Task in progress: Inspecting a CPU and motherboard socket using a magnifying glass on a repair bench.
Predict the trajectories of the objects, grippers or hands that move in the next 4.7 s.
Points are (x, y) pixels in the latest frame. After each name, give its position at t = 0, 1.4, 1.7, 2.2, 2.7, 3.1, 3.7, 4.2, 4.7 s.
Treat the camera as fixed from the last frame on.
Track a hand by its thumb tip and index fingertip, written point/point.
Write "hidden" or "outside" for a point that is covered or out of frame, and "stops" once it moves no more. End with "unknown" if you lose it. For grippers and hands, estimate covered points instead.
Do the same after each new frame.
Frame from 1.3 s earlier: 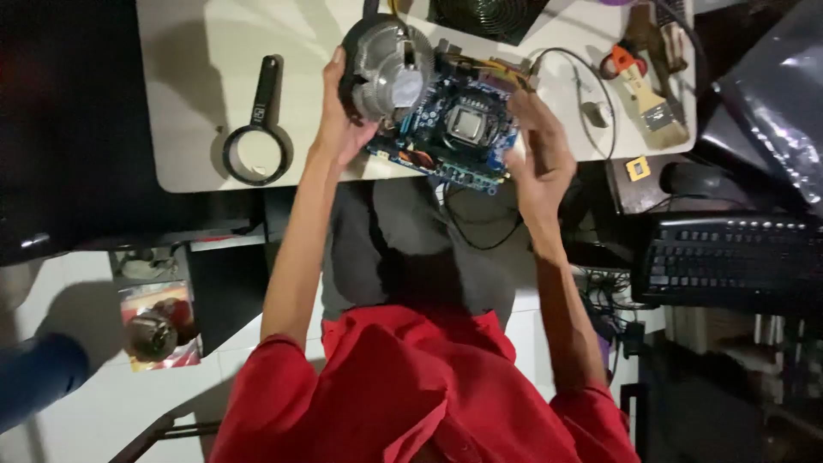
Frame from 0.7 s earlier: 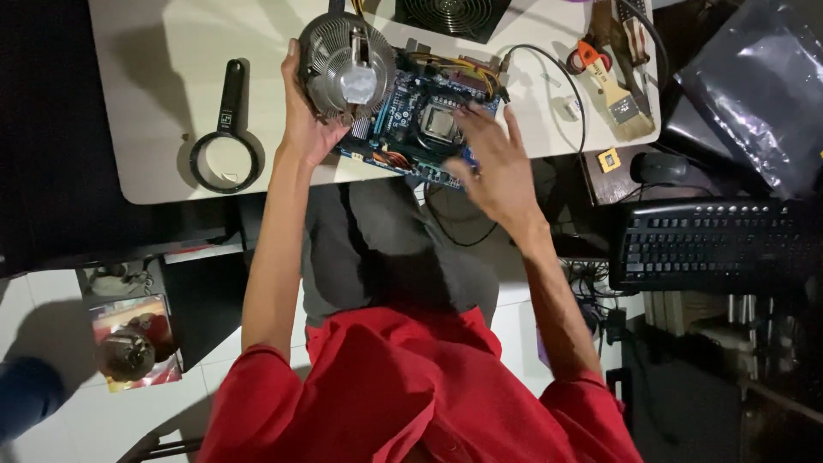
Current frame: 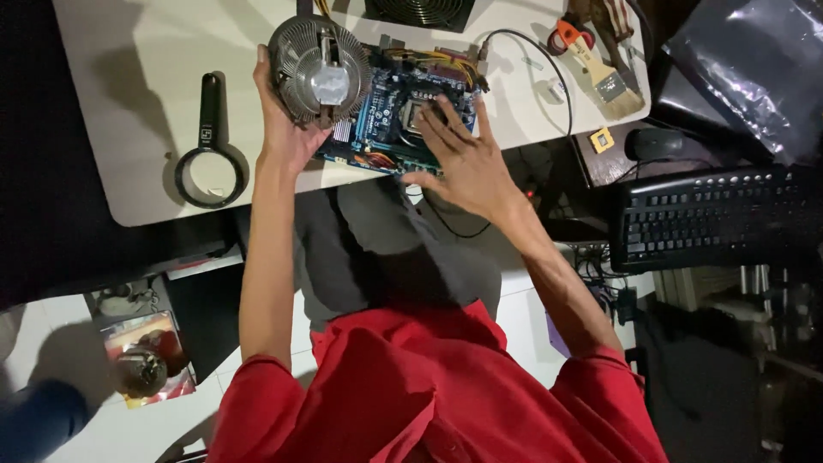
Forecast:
left hand: (261, 57)/(333, 53) (261, 61)/(329, 66) (263, 62)/(330, 77) (261, 61)/(332, 77) (261, 62)/(332, 66) (262, 58)/(338, 59) (263, 62)/(337, 64) (261, 60)/(333, 68) (261, 61)/(329, 59)
right hand: (403, 180)/(416, 116) (398, 186)/(407, 118) (399, 181)/(407, 117) (402, 181)/(407, 117) (459, 130)/(444, 87) (496, 105)/(462, 85) (404, 173)/(411, 118) (510, 122)/(505, 97) (440, 138)/(435, 124)

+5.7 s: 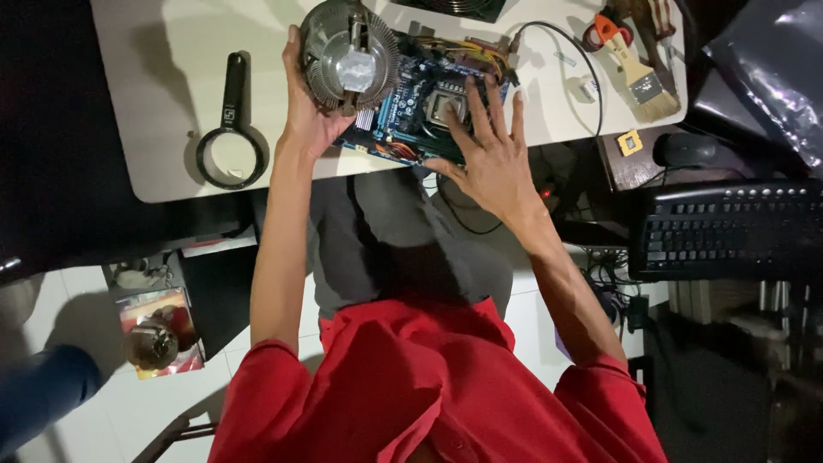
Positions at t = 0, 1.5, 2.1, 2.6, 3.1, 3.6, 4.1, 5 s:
left hand: (290, 38)/(362, 36) (300, 33)/(360, 20) (293, 30)/(356, 28) (291, 32)/(361, 23) (289, 36)/(359, 50) (284, 38)/(353, 44) (287, 36)/(358, 46) (286, 35)/(360, 54)
right hand: (424, 162)/(444, 107) (531, 97)/(518, 101) (527, 91)/(512, 101) (524, 93)/(508, 103) (522, 93)/(508, 99) (521, 93)/(509, 96) (517, 96)/(513, 100) (519, 93)/(506, 96)

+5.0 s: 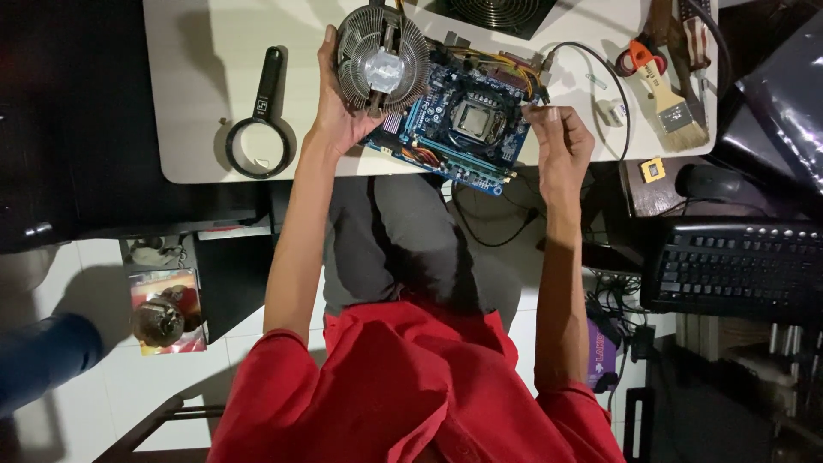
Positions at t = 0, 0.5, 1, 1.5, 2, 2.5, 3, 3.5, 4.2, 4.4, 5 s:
round finned CPU cooler: (382, 58) (379, 62) (376, 62) (371, 63) (371, 64) (370, 64) (370, 64) (362, 61) (278, 0) outside outside
left hand: (329, 36)/(395, 60) (324, 40)/(398, 52) (322, 37)/(398, 35) (315, 42)/(398, 44) (315, 40)/(395, 42) (315, 40)/(397, 45) (315, 41)/(393, 51) (306, 44)/(385, 35) outside outside outside
right hand: (548, 112)/(535, 114) (505, 121)/(505, 116) (463, 132)/(482, 103) (454, 81)/(464, 52) (453, 69)/(459, 55) (475, 64)/(458, 52) (456, 70)/(459, 52) (458, 57)/(461, 24) (362, 25)/outside (349, 37)/outside (432, 158)/(425, 146)

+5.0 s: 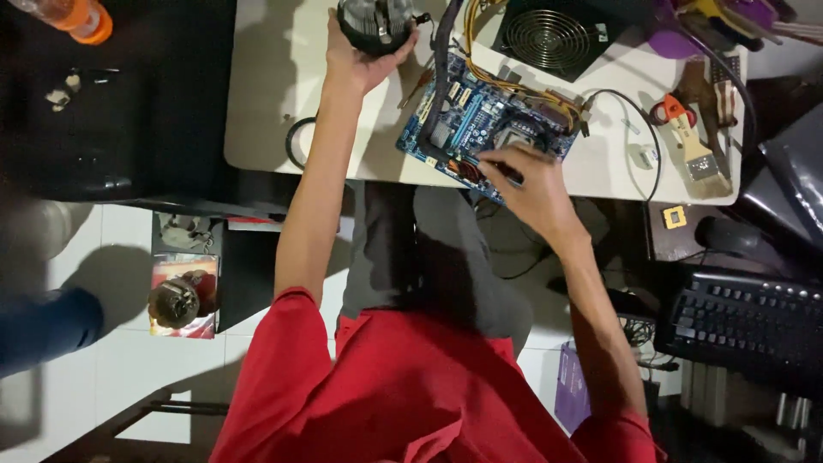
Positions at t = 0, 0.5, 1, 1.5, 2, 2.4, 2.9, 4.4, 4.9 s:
round finned CPU cooler: (375, 18) (378, 32) stops
blue motherboard with CPU: (486, 134) (486, 134) (486, 134) (486, 134) (487, 126) (484, 131) (472, 137) (502, 148) (502, 148)
left hand: (336, 10)/(382, 11) (344, 40)/(387, 44) (357, 45)/(397, 51) (435, 107)/(439, 83) (504, 207)/(514, 173) (497, 197)/(511, 179) (476, 203)/(491, 192) (566, 43)/outside (554, 58)/(584, 2)
right hand: (482, 166)/(477, 155) (537, 173)/(532, 166) (534, 171)/(529, 162) (554, 158)/(551, 150) (552, 191)/(547, 190) (532, 202)/(523, 205) (516, 200)/(516, 190) unknown

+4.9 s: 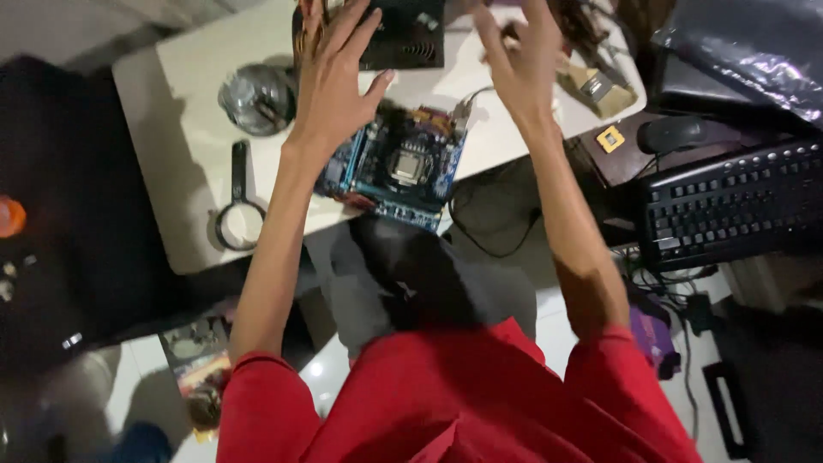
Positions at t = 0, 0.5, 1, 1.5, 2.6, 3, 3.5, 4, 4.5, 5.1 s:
blue motherboard with CPU: (390, 161) (375, 162) (377, 160) (378, 157) (379, 160) (378, 160) (379, 160) (374, 161) (368, 169) (362, 176)
left hand: (390, 66)/(381, 11) (409, 185)/(407, 145) (413, 197)/(418, 128) (412, 198)/(420, 129) (417, 208)/(422, 137) (416, 209)/(422, 137) (417, 208)/(424, 144) (416, 210)/(424, 143) (400, 226)/(422, 161) (388, 235)/(418, 175)
right hand: (481, 17)/(478, 2) (445, 198)/(441, 199) (433, 198)/(423, 190) (427, 197)/(413, 195) (434, 191)/(411, 196) (435, 191)/(410, 195) (429, 197)/(408, 195) (442, 186)/(429, 186) (440, 192)/(453, 202) (433, 196)/(435, 208)

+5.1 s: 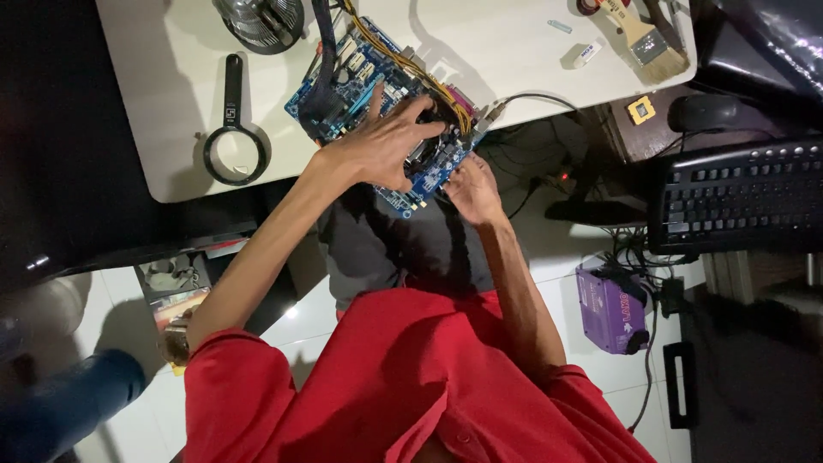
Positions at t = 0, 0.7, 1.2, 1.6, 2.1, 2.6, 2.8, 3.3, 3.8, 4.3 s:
left hand: (403, 190)/(444, 127) (418, 190)/(440, 137) (426, 174)/(434, 134) (420, 179)/(429, 146) (419, 180)/(435, 142) (424, 173)/(440, 138) (425, 173)/(441, 136) (431, 171)/(446, 135) (433, 173)/(452, 131) (432, 179)/(450, 132)
right hand: (456, 153)/(455, 167) (441, 144)/(428, 150) (438, 154)/(431, 154) (438, 154)/(436, 149) (447, 165)/(448, 158) (436, 151)/(430, 140) (435, 152)/(433, 133) (443, 163)/(448, 137) (445, 163)/(454, 139) (448, 164)/(453, 144)

